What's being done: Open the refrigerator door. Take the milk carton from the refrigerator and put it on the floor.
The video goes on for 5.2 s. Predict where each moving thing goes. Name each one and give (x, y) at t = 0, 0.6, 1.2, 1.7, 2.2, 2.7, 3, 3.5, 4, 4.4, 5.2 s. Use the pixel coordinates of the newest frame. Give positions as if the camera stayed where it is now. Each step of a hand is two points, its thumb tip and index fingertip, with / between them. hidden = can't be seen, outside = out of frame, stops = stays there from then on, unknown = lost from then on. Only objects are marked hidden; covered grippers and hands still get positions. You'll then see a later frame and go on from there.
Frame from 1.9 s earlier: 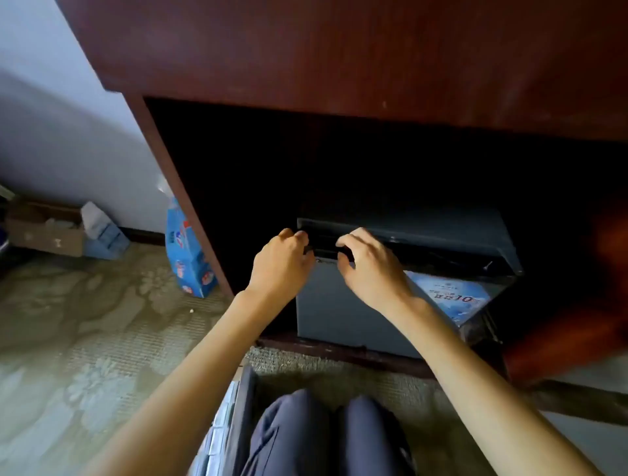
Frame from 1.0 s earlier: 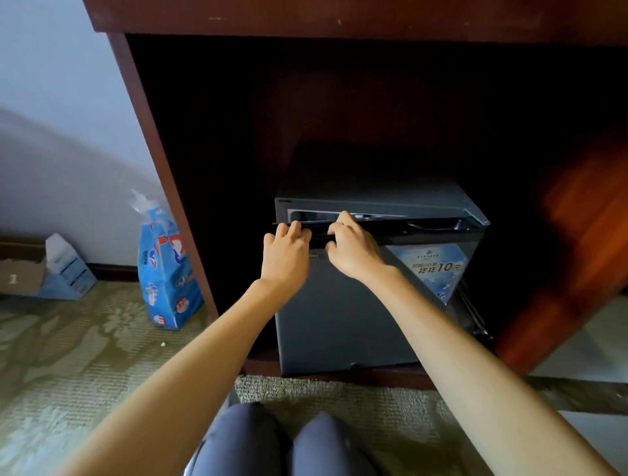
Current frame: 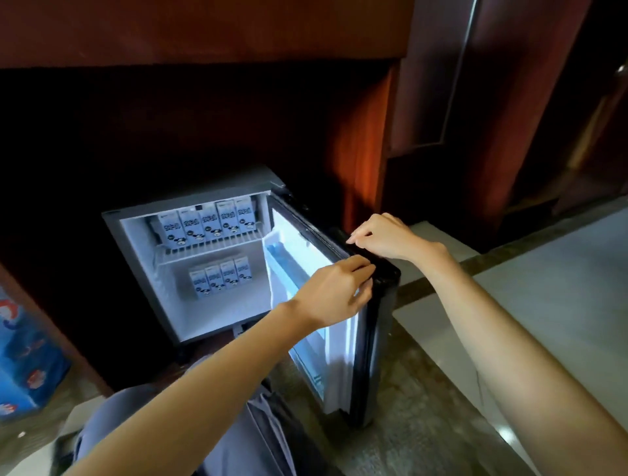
mini fridge door: (324, 304) (346, 282) (373, 267) stops
small blue and white milk carton: (173, 230) (173, 230) (173, 230) (173, 230) (173, 230) (174, 239) (176, 245) (223, 266) (389, 351) (427, 456) (432, 460)
small blue and white milk carton: (192, 226) (192, 226) (192, 226) (192, 226) (192, 226) (191, 237) (192, 239) (245, 252) (419, 366) outside outside
left hand: (369, 282)/(361, 284) (373, 251)/(383, 236) (216, 251)/(217, 261) (164, 253)/(160, 229) (163, 235)/(159, 209) (166, 250)/(163, 231) (167, 248)/(168, 236) (225, 262)/(213, 252) (386, 350)/(380, 332) (420, 457)/(421, 428) (423, 454)/(433, 431)
right hand: (360, 236)/(345, 241) (401, 207)/(394, 212) (281, 243)/(276, 243) (211, 250)/(196, 222) (197, 233)/(185, 208) (207, 246)/(189, 229) (210, 250)/(192, 236) (255, 251)/(248, 234) (430, 374)/(423, 349) outside (424, 471)/(426, 437)

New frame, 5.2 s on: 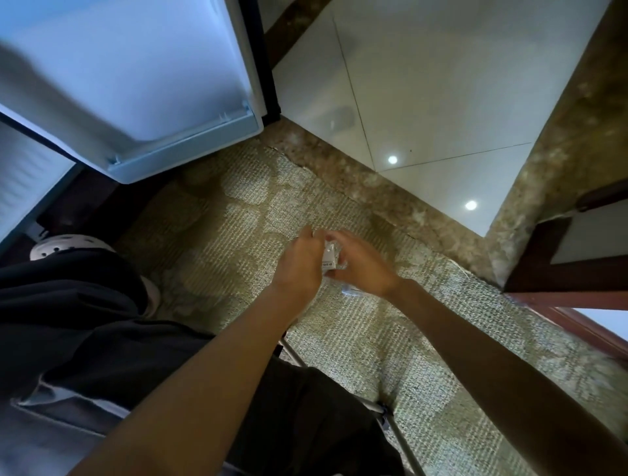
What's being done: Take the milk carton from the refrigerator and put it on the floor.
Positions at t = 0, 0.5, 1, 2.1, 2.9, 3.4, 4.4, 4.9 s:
small blue and white milk carton: (330, 256) (354, 234) (354, 242) hidden hidden hidden (356, 244) (356, 244)
small blue and white milk carton: outside outside outside outside outside outside outside (318, 250)
small blue and white milk carton: outside outside outside outside outside outside (26, 125) (369, 205)
left hand: (317, 263)/(323, 232) (307, 253)/(328, 232) (292, 256)/(309, 241) outside outside outside outside (310, 250)/(307, 209)
right hand: (323, 272)/(319, 238) (354, 242)/(366, 223) (354, 255)/(368, 230) outside outside outside outside (372, 213)/(378, 175)

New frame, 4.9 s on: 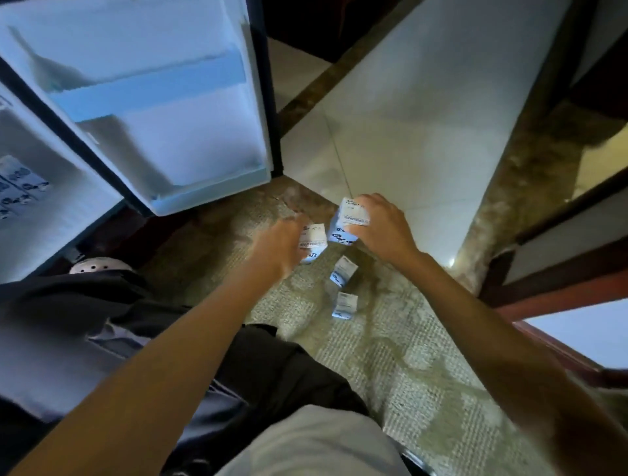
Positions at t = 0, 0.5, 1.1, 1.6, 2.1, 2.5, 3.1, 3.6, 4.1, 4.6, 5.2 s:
small blue and white milk carton: (313, 242) (348, 287) (347, 293) (351, 271) (381, 280) (371, 293) stops
small blue and white milk carton: (348, 221) (387, 308) (378, 325) stops
left hand: (307, 246)/(305, 220) (341, 294)/(342, 269) (342, 302)/(339, 281) (343, 269)/(342, 258) (335, 285)/(333, 276) (330, 292)/(326, 287) (229, 194)/(231, 196) outside outside outside outside
right hand: (349, 223)/(353, 199) (388, 310)/(395, 305) (382, 330)/(387, 315) (346, 284)/(347, 266) (380, 283)/(391, 274) (374, 298)/(381, 288) (266, 180)/(264, 172) outside outside outside outside

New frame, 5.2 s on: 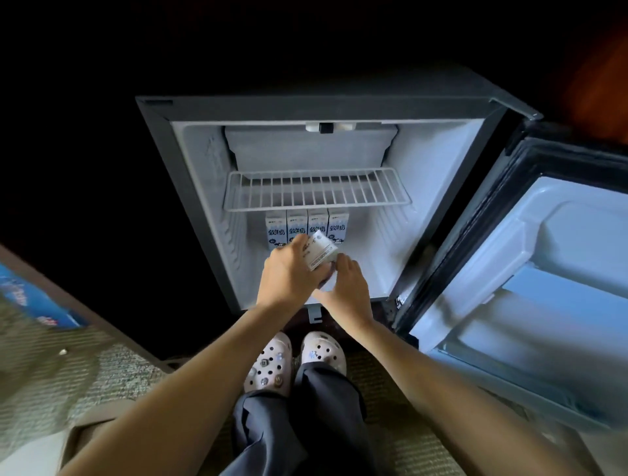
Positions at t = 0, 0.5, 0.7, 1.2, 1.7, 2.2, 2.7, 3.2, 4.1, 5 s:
small blue and white milk carton: (319, 252) (296, 258) (299, 257) (307, 265) (364, 296) outside outside outside outside outside
small blue and white milk carton: (338, 227) (338, 227) (338, 227) (337, 248) (392, 308) outside outside outside outside outside
left hand: (329, 261)/(312, 252) (300, 265)/(292, 247) (305, 262)/(297, 245) (311, 273)/(302, 264) (372, 299)/(357, 283) outside outside outside outside outside
right hand: (310, 284)/(327, 266) (335, 249)/(338, 210) (343, 244)/(340, 208) (346, 252)/(338, 232) (392, 306)/(404, 297) outside outside outside outside outside

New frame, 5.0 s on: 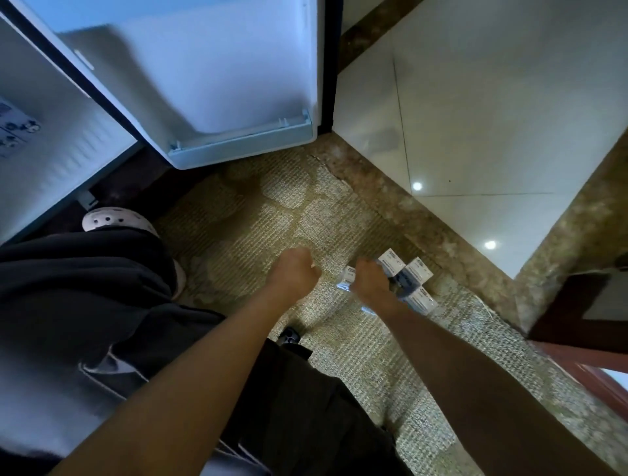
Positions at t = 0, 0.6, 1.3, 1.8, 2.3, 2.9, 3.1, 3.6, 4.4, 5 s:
small blue and white milk carton: outside outside outside outside outside outside outside outside (470, 374) (453, 380)
small blue and white milk carton: outside outside outside outside (26, 128) (11, 131) outside (152, 119) (473, 373) (434, 382)
left hand: (316, 261)/(309, 260) (4, 126)/(30, 126) outside outside outside outside outside outside (457, 368)/(451, 328) (436, 379)/(432, 342)
right hand: (355, 282)/(362, 262) (93, 115)/(90, 103) outside (8, 124)/outside (41, 137)/outside (25, 144)/outside outside (124, 109)/(131, 67) (483, 386)/(490, 362) (448, 397)/(453, 370)

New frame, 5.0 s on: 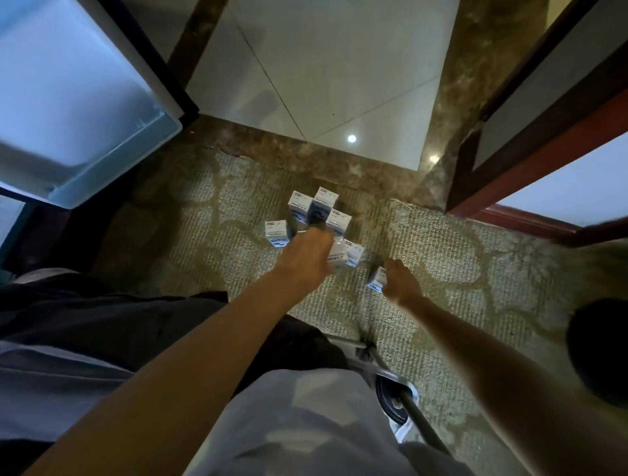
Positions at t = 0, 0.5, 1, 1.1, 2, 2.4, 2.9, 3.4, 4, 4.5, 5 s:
small blue and white milk carton: (336, 253) (315, 258) (316, 280) (319, 281) (282, 300) stops
small blue and white milk carton: outside outside outside outside outside outside outside outside outside outside (89, 195)
left hand: (336, 263)/(327, 238) (316, 268)/(308, 245) (272, 266)/(265, 257) (272, 263)/(265, 257) (10, 185)/(19, 182) outside outside outside outside outside (57, 197)/(49, 177)
right hand: (389, 285)/(386, 263) (316, 270)/(309, 241) (325, 291)/(321, 264) (331, 291)/(327, 263) (53, 167)/(78, 169) outside outside outside outside outside (93, 194)/(81, 174)

